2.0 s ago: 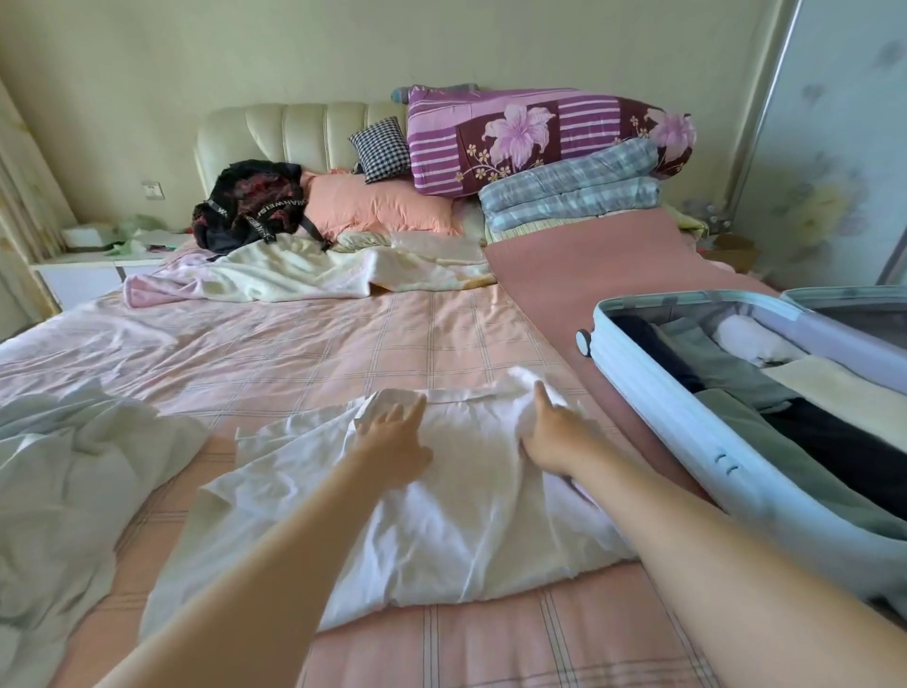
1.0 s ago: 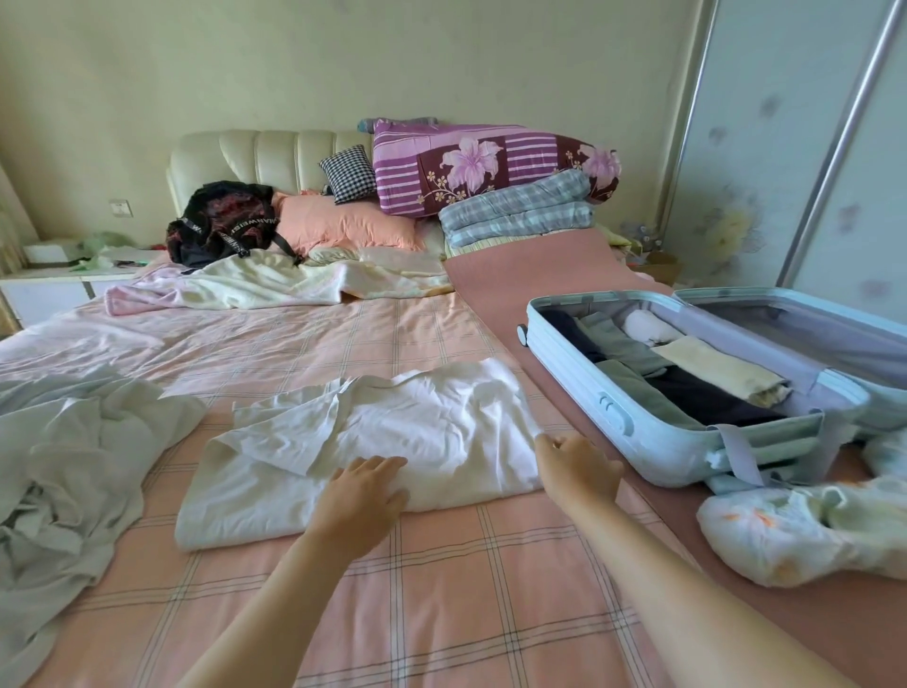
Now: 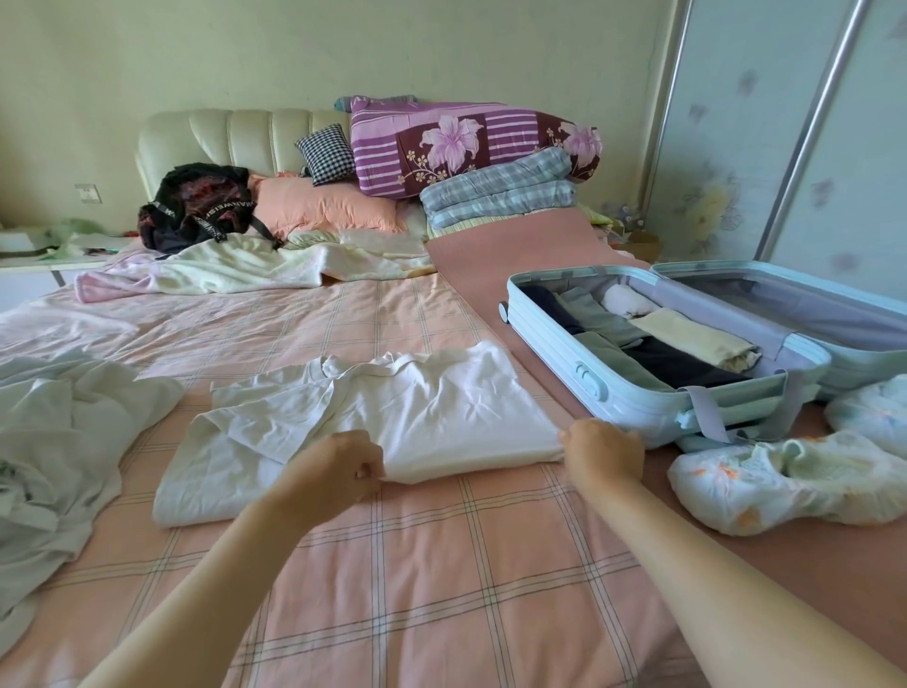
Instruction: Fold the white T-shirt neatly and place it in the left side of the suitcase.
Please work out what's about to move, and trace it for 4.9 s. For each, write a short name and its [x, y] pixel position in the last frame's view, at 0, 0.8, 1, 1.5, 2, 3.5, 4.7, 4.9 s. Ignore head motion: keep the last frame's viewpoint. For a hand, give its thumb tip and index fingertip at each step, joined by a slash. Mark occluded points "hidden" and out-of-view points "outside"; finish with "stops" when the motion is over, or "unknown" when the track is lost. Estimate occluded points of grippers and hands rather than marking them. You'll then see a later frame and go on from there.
white T-shirt: [368, 428] [371, 454] [380, 506] [388, 507] [379, 500] [348, 560] [368, 547] [352, 552]
left hand: [372, 483]/[375, 481] [303, 513]/[310, 524] [348, 595]/[335, 603] [256, 559]/[286, 491] [161, 444]/[166, 423] [213, 517]/[229, 530] [367, 454]/[352, 428] [384, 451]/[374, 413]
right hand: [569, 425]/[576, 439] [550, 470]/[529, 480] [562, 510]/[569, 518] [363, 491]/[325, 464] [241, 436]/[252, 386] [320, 488]/[296, 491] [466, 429]/[466, 402] [469, 420]/[466, 400]

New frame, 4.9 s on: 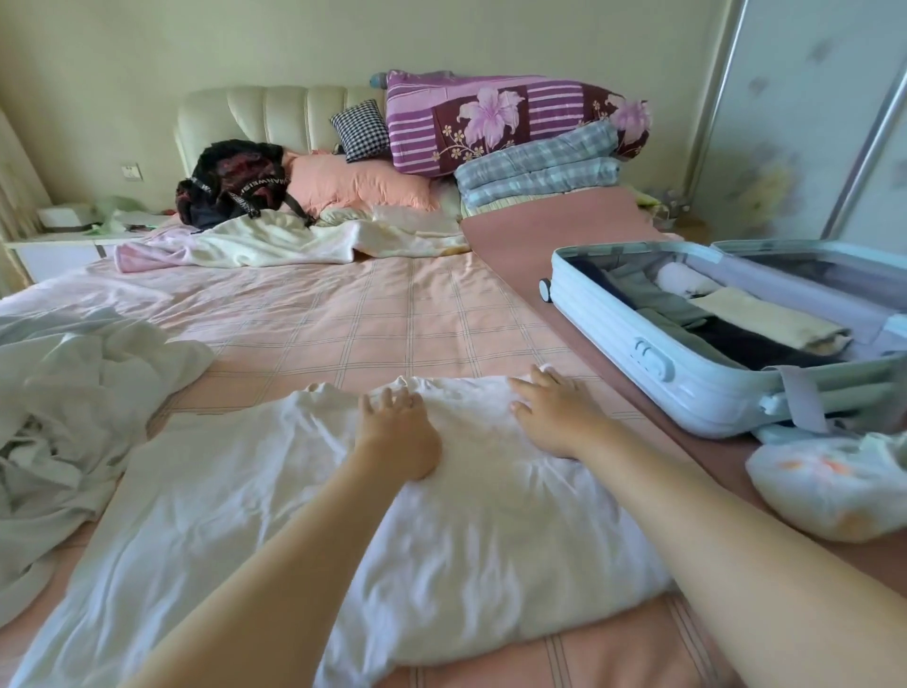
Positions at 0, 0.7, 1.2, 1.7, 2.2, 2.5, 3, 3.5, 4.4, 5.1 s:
white T-shirt: [383, 532] [351, 513] [318, 547] [321, 556] [325, 551] [309, 553] [310, 558] [402, 484] [401, 479] [416, 483]
left hand: [419, 426]/[409, 386] [601, 531]/[568, 444] [478, 429]/[470, 384] [341, 441]/[341, 420] [349, 445]/[344, 460] [310, 451]/[311, 451] [382, 460]/[367, 416] [455, 451]/[456, 423] [564, 559]/[531, 436] [294, 503]/[304, 468]
right hand: [513, 398]/[508, 376] [592, 464]/[614, 458] [544, 457]/[513, 396] [432, 454]/[406, 431] [385, 479]/[400, 413] [371, 480]/[381, 427] [410, 441]/[397, 411] [506, 410]/[507, 383] [595, 511]/[608, 495] [352, 526]/[353, 463]

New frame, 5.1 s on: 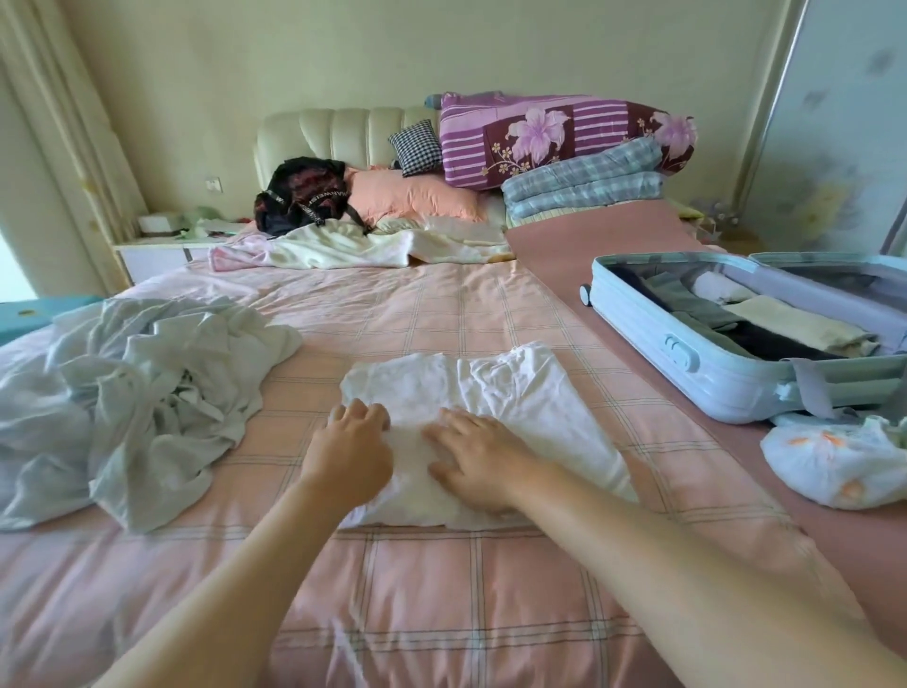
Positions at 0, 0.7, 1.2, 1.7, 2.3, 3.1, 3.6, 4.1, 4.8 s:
white T-shirt: [475, 437] [478, 433] [513, 430] [532, 440] [535, 442] [536, 421] [527, 469] stops
left hand: [381, 444]/[387, 420] [339, 462]/[363, 439] [511, 427]/[554, 407] [473, 384]/[487, 366] [509, 404]/[504, 359] [538, 509]/[522, 479] [529, 482]/[516, 499] [508, 388]/[498, 354] [547, 482]/[527, 406]
right hand: [426, 463]/[425, 419] [412, 481]/[402, 439] [521, 359]/[513, 375] [547, 380]/[550, 343] [548, 395]/[565, 415] [564, 482]/[568, 436] [544, 426]/[561, 452] [553, 359]/[555, 376] [529, 406]/[533, 383]

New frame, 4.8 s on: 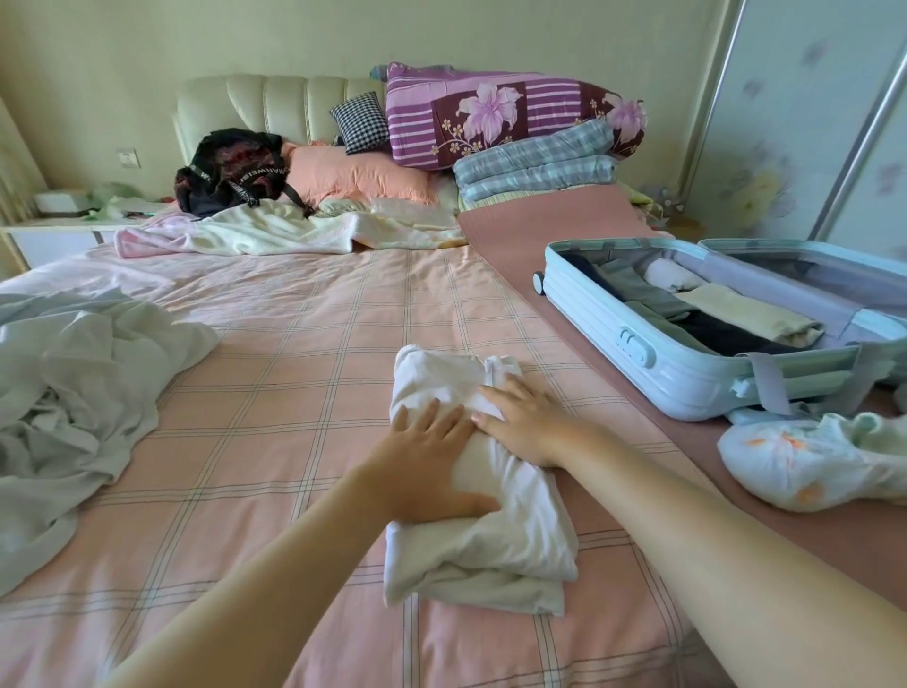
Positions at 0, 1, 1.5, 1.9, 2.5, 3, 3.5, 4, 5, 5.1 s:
white T-shirt: [475, 489] [463, 446] [477, 423] [467, 420] [468, 412] [462, 413] [464, 407] [457, 412] [470, 415] [473, 414]
left hand: [495, 504]/[474, 412] [422, 504]/[400, 514] [451, 378]/[453, 364] [450, 408]/[447, 396] [474, 471]/[468, 413] [437, 477]/[452, 416] [422, 379]/[389, 402] [418, 375]/[410, 385] [443, 379]/[430, 395] [458, 369]/[451, 381]
right hand: [476, 413]/[481, 385] [509, 530]/[520, 520] [512, 381]/[518, 389] [487, 383]/[491, 392] [482, 398]/[495, 413] [504, 474]/[482, 409] [511, 376]/[534, 386] [496, 365]/[489, 360] [524, 360]/[527, 371] [503, 349]/[499, 353]

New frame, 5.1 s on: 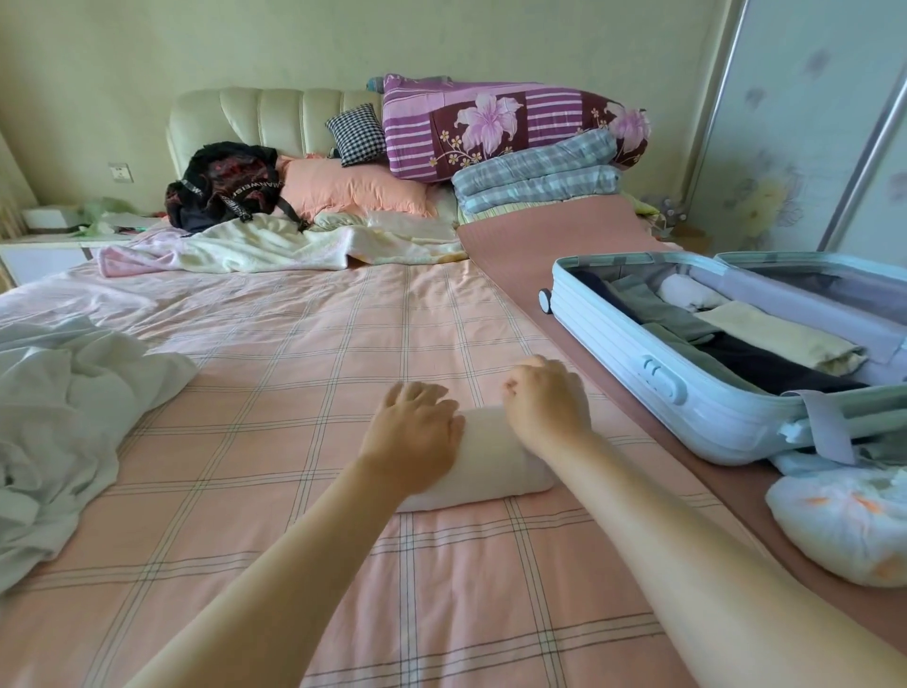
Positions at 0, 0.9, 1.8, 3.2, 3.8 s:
white T-shirt: [479, 460] [479, 467] [398, 573] [708, 464] [689, 467]
left hand: [462, 410]/[453, 419] [429, 513]/[443, 428] [384, 472]/[357, 442] [619, 393]/[636, 371] [611, 419]/[595, 395]
right hand: [512, 384]/[507, 387] [508, 487]/[487, 419] [424, 510]/[430, 463] [664, 436]/[651, 432] [653, 444]/[641, 429]

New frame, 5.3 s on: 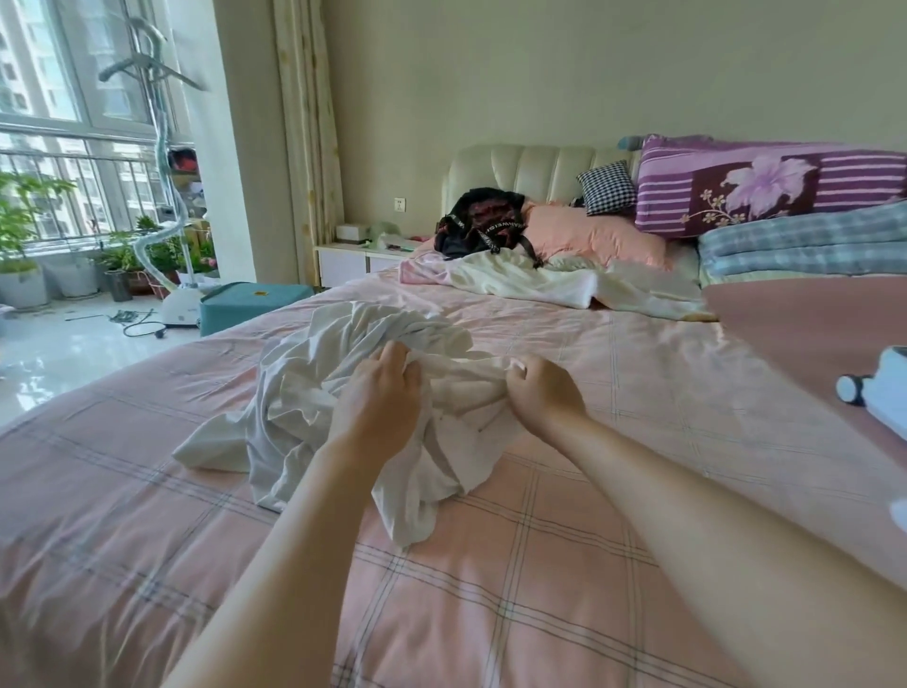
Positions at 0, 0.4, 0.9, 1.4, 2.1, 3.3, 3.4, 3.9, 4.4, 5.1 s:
white T-shirt with faint print: [397, 411] [532, 445] [546, 474] [577, 452] [653, 465] [694, 445] [697, 446] [700, 425] [730, 446] [711, 449]
left hand: [410, 357]/[408, 364] [629, 474]/[617, 463] [515, 497]/[523, 463] [553, 449]/[556, 447] [576, 484]/[595, 423] [653, 485]/[661, 492] [647, 476]/[668, 490] [710, 504]/[712, 443] [616, 369]/[622, 378] [630, 470]/[634, 486]
right hand: [519, 364]/[517, 388] [746, 448]/[745, 455] [640, 515]/[627, 525] [623, 492]/[608, 423] [749, 432]/[739, 378] [704, 511]/[681, 490] [738, 476]/[729, 474] [758, 509]/[714, 462] [796, 481]/[838, 502] [800, 521]/[790, 506]

